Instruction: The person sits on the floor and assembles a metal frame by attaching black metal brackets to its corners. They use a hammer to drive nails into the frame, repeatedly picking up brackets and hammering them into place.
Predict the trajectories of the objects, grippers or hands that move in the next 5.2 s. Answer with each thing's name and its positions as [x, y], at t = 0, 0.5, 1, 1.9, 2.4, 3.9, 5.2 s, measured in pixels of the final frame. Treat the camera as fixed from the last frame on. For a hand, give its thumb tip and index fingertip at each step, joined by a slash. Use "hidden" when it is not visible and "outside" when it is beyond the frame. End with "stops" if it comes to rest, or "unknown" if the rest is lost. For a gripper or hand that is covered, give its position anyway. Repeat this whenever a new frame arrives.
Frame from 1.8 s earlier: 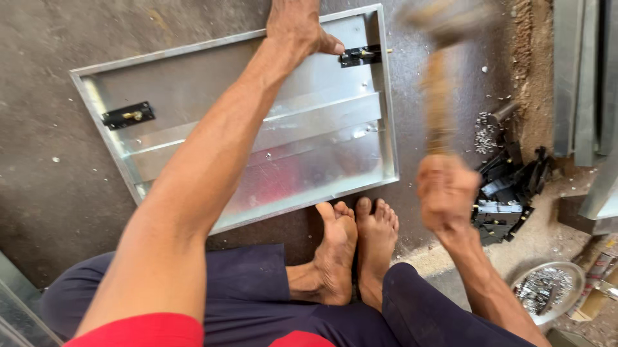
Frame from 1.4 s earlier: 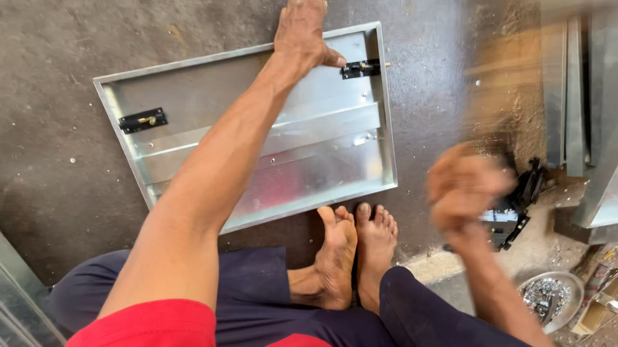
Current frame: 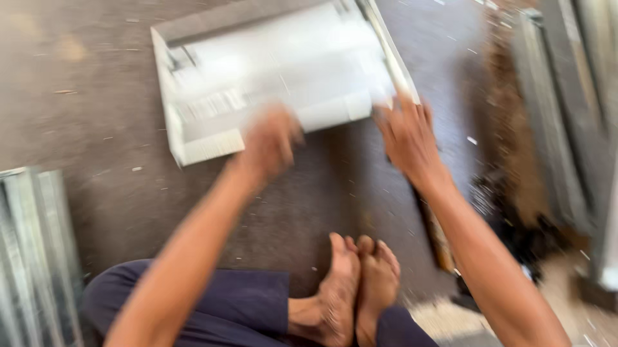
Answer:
wooden-handled hammer: [432, 227] [432, 227] [432, 227] [432, 227] [432, 227] [432, 227] [366, 134]
metal tray frame with two latches: [280, 77] outside [188, 29] stops
galvanized metal tray frame: hidden outside [360, 149] [280, 175] [280, 175] [243, 151] [244, 156]
black latch bracket: hidden hidden hidden hidden [326, 166] [343, 121] [346, 125]
left hand: [281, 135]/[291, 138] [258, 4]/outside [297, 223]/[293, 203] [313, 233]/[308, 226] [335, 175]/[333, 160] [334, 126]/[332, 116] [336, 127]/[331, 123]
right hand: [383, 123]/[382, 110] [615, 176]/outside [355, 237]/[335, 224] [518, 233]/[533, 233] [466, 187]/[467, 180] [349, 128]/[360, 137] [386, 181]/[393, 199]

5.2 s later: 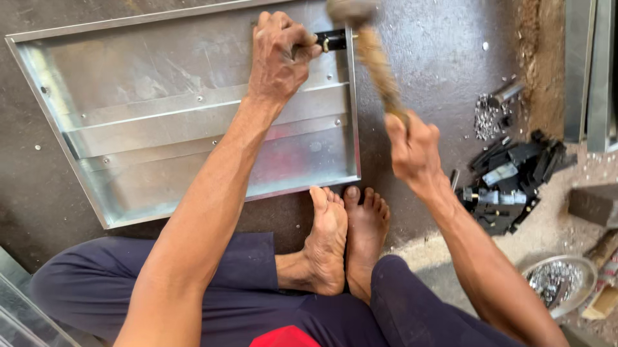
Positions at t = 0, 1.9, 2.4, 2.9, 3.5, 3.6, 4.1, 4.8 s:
wooden-handled hammer: [376, 63] [439, 125] [417, 117] outside [463, 136] [458, 149] [439, 173] [426, 130]
thin steel punch: [454, 180] hidden outside [349, 9] [392, 11] [431, 52] [458, 33] outside
thick steel rivet punch: [506, 93] [506, 93] [506, 93] [506, 93] [506, 93] [506, 93] [511, 60] [341, 10]
right hand: [387, 114]/[395, 133] [443, 169]/[437, 192] [429, 167]/[429, 185] [524, 140]/[491, 140] [463, 177]/[458, 195] [462, 197]/[456, 210] [441, 211]/[436, 222] [429, 168]/[424, 188]

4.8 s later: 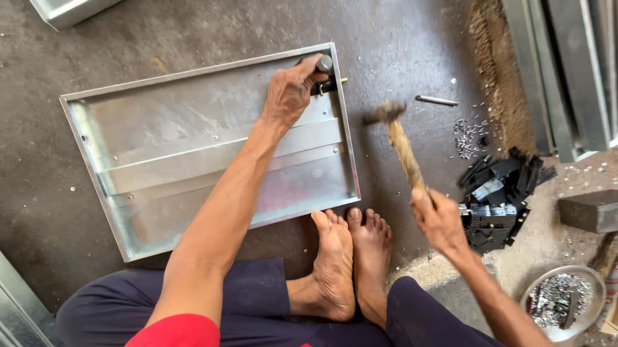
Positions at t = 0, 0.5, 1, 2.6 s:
wooden-handled hammer: [404, 152] [372, 104] [402, 133] [451, 194]
galvanized metal tray frame: [214, 151] [214, 151] [214, 151] [181, 141]
thick steel rivet punch: [324, 66] [325, 66] [312, 74] [437, 129]
left hand: [316, 71]/[321, 51] [324, 74]/[324, 54] [312, 65]/[315, 57] [288, 102]/[267, 120]
right hand: [416, 187]/[415, 206] [407, 147]/[407, 162] [414, 172]/[419, 187] [318, 93]/[322, 83]

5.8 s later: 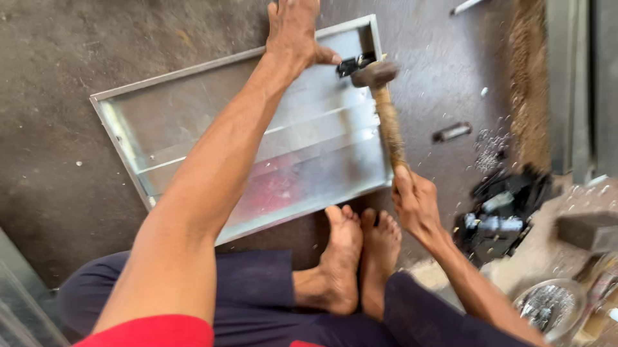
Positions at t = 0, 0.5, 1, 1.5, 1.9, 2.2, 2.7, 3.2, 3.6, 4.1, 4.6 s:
wooden-handled hammer: [387, 116] [424, 144] [500, 71] [384, 108] [455, 101] [426, 94] [415, 67] [439, 72] [442, 95] [441, 107] [441, 107]
galvanized metal tray frame: hidden [267, 134] [259, 135] [257, 132] [253, 132] [253, 132] [253, 132] [253, 132] [255, 150] [229, 147] [337, 163]
black latch bracket: hidden [362, 61] [364, 65] [359, 62] [366, 53] [367, 53] [372, 55] [363, 61] [236, 238] stops
right hand: [399, 169]/[397, 176] [421, 194]/[414, 210] [433, 161]/[426, 174] [406, 163]/[402, 174] [459, 150]/[440, 171] [446, 120]/[425, 150] [449, 97]/[444, 130] [452, 118]/[460, 144] [457, 144]/[465, 134] [373, 156]/[390, 157] [418, 174]/[423, 164]

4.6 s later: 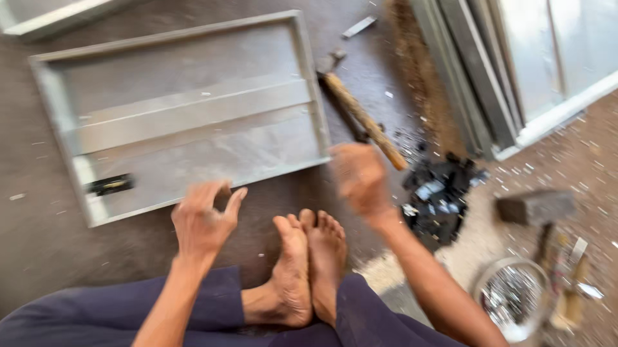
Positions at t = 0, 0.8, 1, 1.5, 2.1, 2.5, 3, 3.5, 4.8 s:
wooden-handled hammer: [357, 111] [357, 111] [357, 111] [357, 111] [357, 111] [357, 111] [357, 111] [357, 111] [302, 156]
galvanized metal tray frame: [185, 116] [185, 116] [185, 116] [185, 116] [185, 116] [185, 116] [185, 116] [156, 143] [152, 139]
black latch bracket: hidden hidden hidden hidden [246, 160] [246, 151] [250, 144] [262, 138] [259, 145]
left hand: [241, 198]/[230, 193] [317, 196]/[315, 174] [296, 184]/[293, 150] [260, 169]/[260, 144] [244, 167]/[237, 148] [239, 152]/[243, 151] [251, 156]/[248, 145] [261, 149]/[257, 139] [266, 149]/[257, 151]
right hand: [336, 165]/[337, 156] [416, 188]/[424, 172] [423, 190]/[429, 184] [401, 177]/[408, 166] [399, 165]/[401, 161] [309, 157]/[309, 154] [277, 139]/[282, 135] [282, 146]/[291, 148] [319, 189]/[328, 196]

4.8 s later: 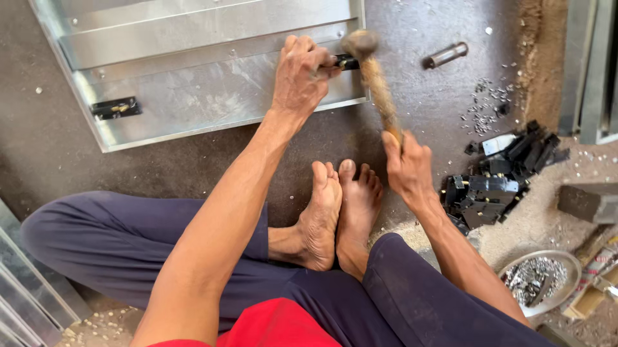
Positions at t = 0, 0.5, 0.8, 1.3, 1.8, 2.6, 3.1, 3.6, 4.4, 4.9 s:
wooden-handled hammer: [379, 89] [422, 171] [427, 161] [428, 152] [428, 152] [590, 135] [429, 88] [429, 157] outside outside
black latch bracket: [345, 63] [352, 61] [357, 60] [367, 59] stops
thin steel punch: hidden hidden hidden [360, 17] [365, 26] [371, 48] [379, 33] [387, 176] stops
thick steel rivet punch: [445, 55] [445, 55] [445, 55] [445, 55] [445, 55] [445, 55] [445, 55] [448, 49] [361, 47] [365, 50]
left hand: [338, 68]/[328, 68] outside unknown
right hand: [387, 133]/[392, 143] [425, 209]/[432, 215] [430, 186]/[440, 180] [366, 87]/[376, 86] [369, 88]/[377, 84] [470, 161]/[452, 160] [438, 145]/[436, 169] [430, 196]/[425, 217] [555, 194]/[508, 186] [544, 202]/[507, 174]

